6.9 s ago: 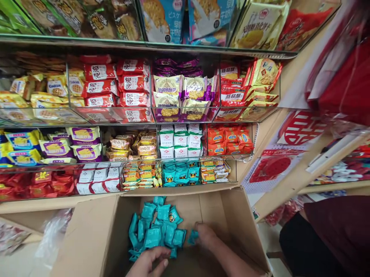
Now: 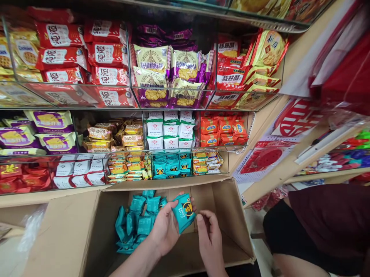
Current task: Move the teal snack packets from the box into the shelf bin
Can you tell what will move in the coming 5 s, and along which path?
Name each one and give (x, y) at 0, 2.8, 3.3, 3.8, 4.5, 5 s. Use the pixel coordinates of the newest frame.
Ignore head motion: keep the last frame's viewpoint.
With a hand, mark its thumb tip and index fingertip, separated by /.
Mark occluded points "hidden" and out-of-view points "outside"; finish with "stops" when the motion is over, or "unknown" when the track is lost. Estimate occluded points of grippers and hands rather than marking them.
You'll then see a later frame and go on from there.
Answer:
teal snack packet: (145, 225) (145, 225) hidden hidden (184, 215) (184, 216)

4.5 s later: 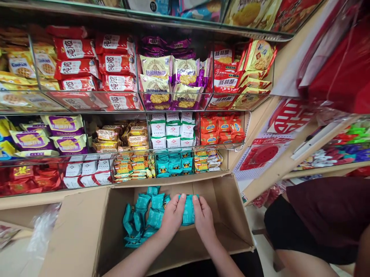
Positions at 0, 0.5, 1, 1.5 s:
teal snack packet: (187, 209) (187, 210) (194, 215) (187, 210)
left hand: (188, 196)/(186, 206) (186, 201)/(189, 198) (194, 216)/(191, 200) (189, 209)/(188, 201)
right hand: (195, 198)/(192, 206) (192, 219)/(188, 211) (203, 206)/(200, 213) (193, 216)/(190, 209)

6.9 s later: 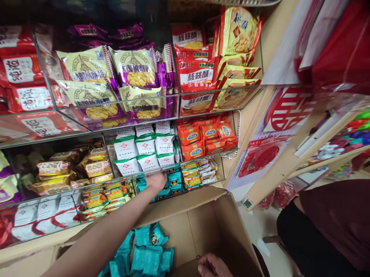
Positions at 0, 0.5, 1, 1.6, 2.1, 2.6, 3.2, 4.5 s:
teal snack packet: (166, 259) (166, 259) (166, 259) (173, 257) (180, 254) (176, 259) (171, 257) (157, 224)
left hand: (167, 169)/(164, 168) (168, 173)/(164, 171) outside/(173, 252) (164, 260)/(171, 256) (172, 243)/(168, 249) (163, 248)/(164, 250) (159, 258)/(165, 234) (151, 231)/(147, 236)

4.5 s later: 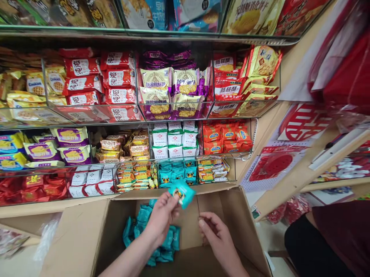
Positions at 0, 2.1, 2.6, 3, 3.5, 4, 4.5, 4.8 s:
teal snack packet: hidden hidden hidden hidden hidden (160, 222) (193, 244) (191, 246)
right hand: (202, 221)/(199, 215) (208, 236)/(209, 244) unknown

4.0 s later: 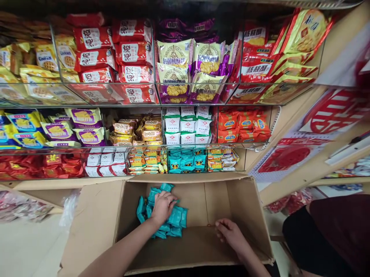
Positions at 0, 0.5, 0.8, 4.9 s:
teal snack packet: (169, 203) (203, 224) (201, 225) hidden
left hand: (176, 201)/(177, 201) (195, 239)/(201, 245) (195, 242)/(201, 232) (192, 145)/(188, 139)
right hand: (215, 221)/(216, 226) (212, 206)/(211, 209) (203, 221)/(202, 214) (221, 214)/(220, 222)

